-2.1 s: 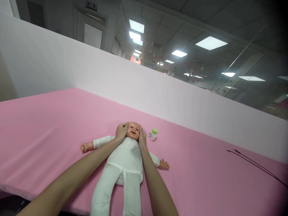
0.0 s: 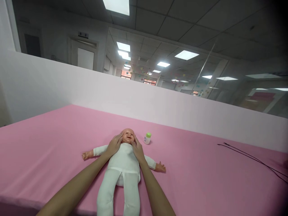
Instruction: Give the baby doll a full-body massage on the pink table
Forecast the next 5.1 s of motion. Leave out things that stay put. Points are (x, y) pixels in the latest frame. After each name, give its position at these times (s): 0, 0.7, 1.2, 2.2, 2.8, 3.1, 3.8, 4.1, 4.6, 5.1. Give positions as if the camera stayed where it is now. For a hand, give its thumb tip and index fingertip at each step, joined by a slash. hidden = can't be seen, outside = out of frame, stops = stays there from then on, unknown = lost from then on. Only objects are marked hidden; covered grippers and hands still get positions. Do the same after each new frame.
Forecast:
left hand: (121, 138)/(123, 133) (105, 149)/(106, 145) (92, 154)/(90, 151) (106, 134)/(105, 139) (121, 156)/(122, 153) (104, 135)/(106, 138) (115, 144)/(116, 142) (100, 134)/(102, 139) (118, 150)/(119, 148) (110, 138)/(110, 138)
right hand: (132, 139)/(133, 134) (146, 157)/(145, 163) (158, 175)/(159, 173) (151, 144)/(150, 146) (130, 161)/(128, 156) (151, 146)/(150, 144) (138, 153)/(138, 146) (154, 146)/(152, 145) (134, 159)/(134, 151) (146, 149)/(146, 145)

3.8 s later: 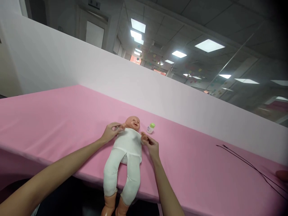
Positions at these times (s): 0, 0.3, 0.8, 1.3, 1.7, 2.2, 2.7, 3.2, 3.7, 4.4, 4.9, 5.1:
left hand: (123, 128)/(123, 126) (109, 117)/(109, 122) (125, 134)/(125, 132) (118, 122)/(118, 122) (122, 128)/(122, 127) (121, 128)/(123, 126) (110, 117)/(110, 119) (124, 138)/(126, 134) (112, 117)/(112, 120) (113, 117)/(113, 122) (123, 139)/(125, 134) (122, 128)/(122, 127)
right hand: (143, 140)/(144, 134) (158, 137)/(156, 135) (139, 144)/(139, 137) (152, 138)/(151, 134) (145, 139)/(145, 135) (143, 143)/(143, 138) (158, 136)/(154, 136) (136, 148)/(137, 142) (158, 136)/(156, 134) (156, 136)/(154, 134) (136, 148)/(136, 141) (149, 137)/(148, 134)

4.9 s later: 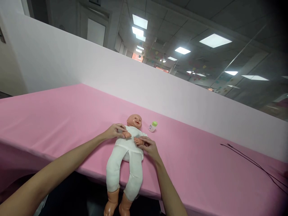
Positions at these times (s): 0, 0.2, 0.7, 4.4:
left hand: (125, 137)/(127, 132) (124, 126)/(124, 124) (126, 131)/(127, 130) unknown
right hand: (138, 146)/(138, 139) (151, 135)/(150, 132) (143, 141)/(144, 135) (126, 171)/(130, 148)

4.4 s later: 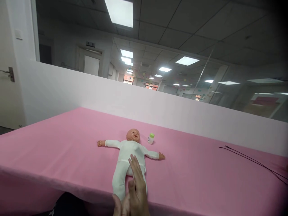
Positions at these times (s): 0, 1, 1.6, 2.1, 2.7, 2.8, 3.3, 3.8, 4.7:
right hand: (129, 179)/(131, 158) (145, 151)/(148, 147) (146, 153)/(145, 150) (155, 155)/(160, 158) (156, 150)/(155, 149) (153, 152)/(151, 151) (148, 161)/(146, 157) (145, 141)/(144, 145) (146, 147)/(145, 149)

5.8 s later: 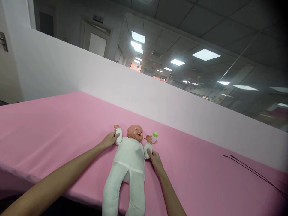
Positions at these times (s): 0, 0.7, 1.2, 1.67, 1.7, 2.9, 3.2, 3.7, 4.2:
left hand: (121, 134)/(118, 138) (120, 140)/(121, 140) (121, 137)/(122, 138) (118, 143)/(119, 143) (119, 142)/(119, 142) (117, 135)/(119, 127) (109, 125)/(106, 120) (105, 129)/(106, 132) (122, 140)/(121, 142)
right hand: (147, 149)/(144, 152) (147, 155)/(146, 150) (146, 154)/(145, 151) (147, 156)/(146, 152) (147, 155)/(146, 152) (152, 152)/(150, 147) (163, 147)/(158, 144) (161, 150)/(168, 151) (161, 152)/(160, 150)

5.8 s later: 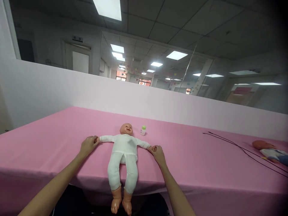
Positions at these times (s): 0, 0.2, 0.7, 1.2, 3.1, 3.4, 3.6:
left hand: (100, 140)/(97, 142) (100, 140)/(95, 142) (104, 146)/(104, 143) (126, 141)/(128, 139) unknown

